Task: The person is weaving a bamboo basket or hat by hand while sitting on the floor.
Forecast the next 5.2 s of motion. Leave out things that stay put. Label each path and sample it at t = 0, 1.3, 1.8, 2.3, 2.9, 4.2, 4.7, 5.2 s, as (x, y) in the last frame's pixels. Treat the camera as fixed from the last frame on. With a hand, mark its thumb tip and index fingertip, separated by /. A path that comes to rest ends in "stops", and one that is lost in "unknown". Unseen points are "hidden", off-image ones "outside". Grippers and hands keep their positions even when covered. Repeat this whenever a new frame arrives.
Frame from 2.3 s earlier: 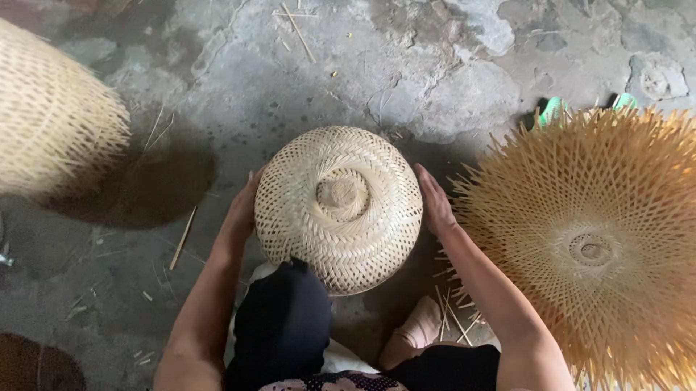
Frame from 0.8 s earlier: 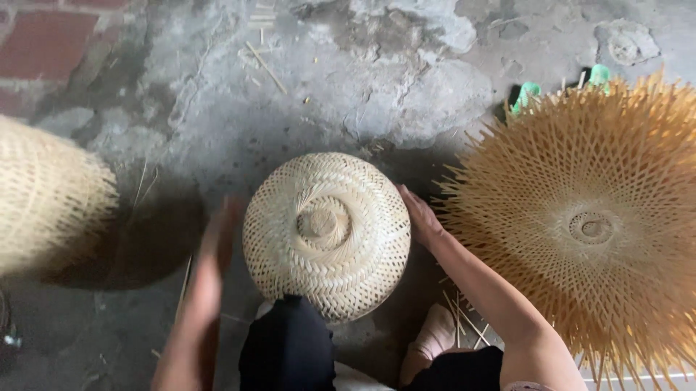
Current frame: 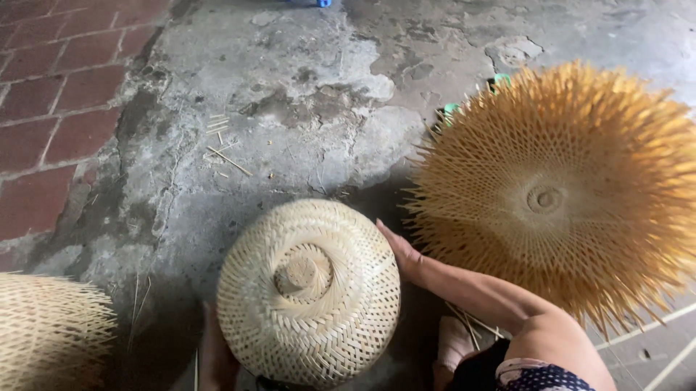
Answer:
unfinished pale woven bamboo basket: (309, 291) outside outside outside outside outside outside outside
left hand: (202, 301)/(239, 291) outside outside outside outside outside outside outside
right hand: (378, 221)/(354, 236) (447, 295)/(438, 278) unknown

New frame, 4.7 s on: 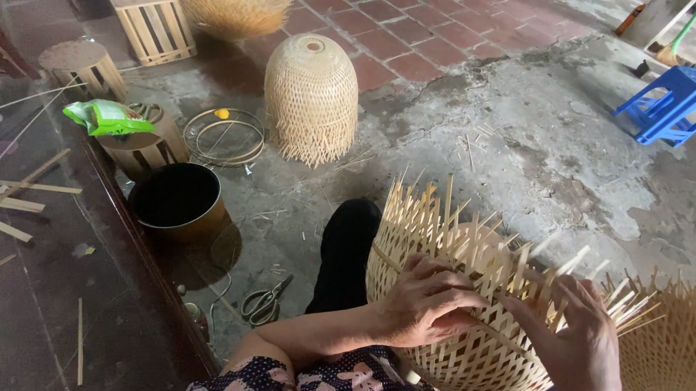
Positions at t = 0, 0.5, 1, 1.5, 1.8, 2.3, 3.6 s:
unfinished pale woven bamboo basket: (484, 299) (471, 288) (485, 296) (483, 291) (477, 289) (485, 294) (483, 295)
left hand: (479, 335)/(480, 306) (474, 328)/(472, 299) (467, 316)/(464, 287) (453, 297)/(449, 286) (452, 308)/(454, 295) (482, 316)/(488, 316) (460, 295)/(477, 282)
right hand: (511, 301)/(526, 271) (487, 296)/(504, 276) (497, 293)/(508, 273) (498, 285)/(510, 262) (501, 280)/(514, 266) (518, 280)/(515, 260) (487, 291)/(502, 267)

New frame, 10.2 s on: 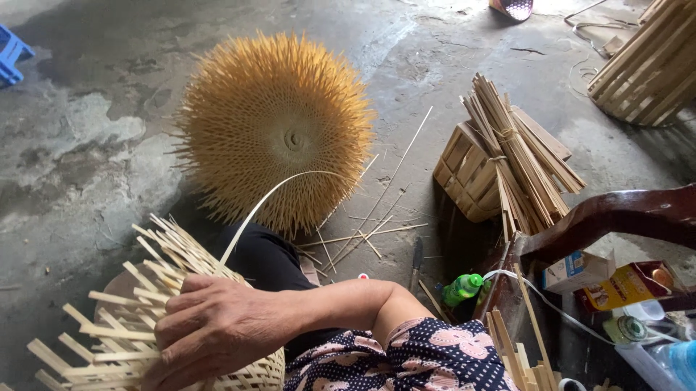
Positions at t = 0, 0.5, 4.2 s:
unfinished pale woven bamboo basket: (163, 326) (158, 319) (175, 300)
long thin bamboo weaving strip: (266, 198) (266, 197) (256, 216)
right hand: outside/(154, 383) outside/(159, 379) (137, 373)/(115, 368)

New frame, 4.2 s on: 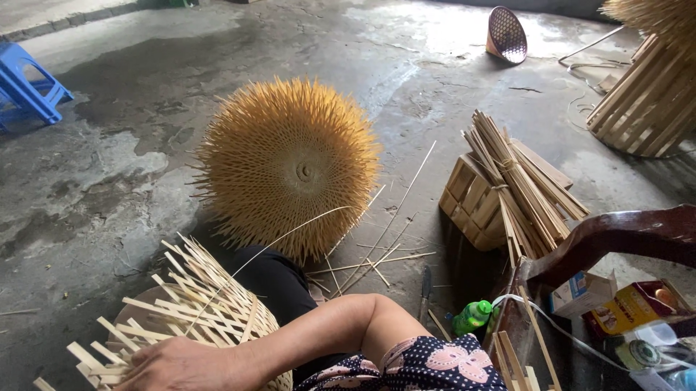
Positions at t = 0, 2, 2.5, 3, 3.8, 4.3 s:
unfinished pale woven bamboo basket: (185, 331) (167, 327) outside outside outside outside
long thin bamboo weaving strip: (266, 248) (282, 222) (262, 247) (263, 245) (260, 272) (284, 296)
right hand: outside (166, 382)/(129, 365) (203, 373)/(184, 374) (221, 336)/(221, 330) (261, 288)/(262, 284) (198, 379)/(179, 349)

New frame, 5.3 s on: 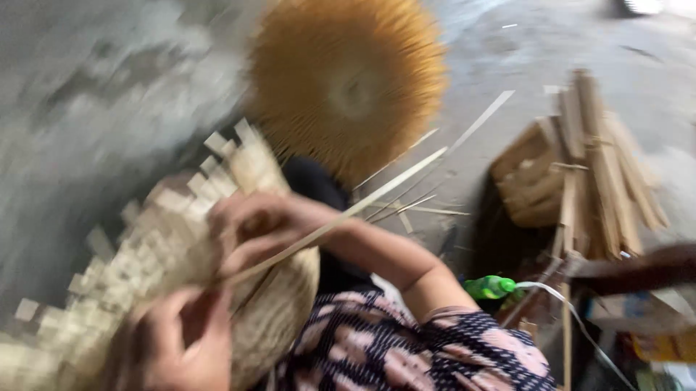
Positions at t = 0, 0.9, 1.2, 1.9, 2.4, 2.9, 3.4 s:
unfinished pale woven bamboo basket: (179, 288) (176, 289) (173, 297) (178, 300) (172, 298) (235, 238) (167, 277)
long thin bamboo weaving strip: (337, 220) (339, 181) (333, 185) (330, 180) (327, 177) (361, 163) hidden
left hand: (229, 281)/(200, 295) (231, 275)/(203, 271) (225, 284)/(199, 275) (148, 335)/(125, 335) (158, 315)/(133, 315) unknown
right hand: (234, 273)/(239, 265) (260, 229)/(262, 216) (255, 239)/(265, 224) (254, 232)/(267, 221) (238, 239)/(241, 227) (251, 238)/(252, 224) (240, 224)/(251, 211)

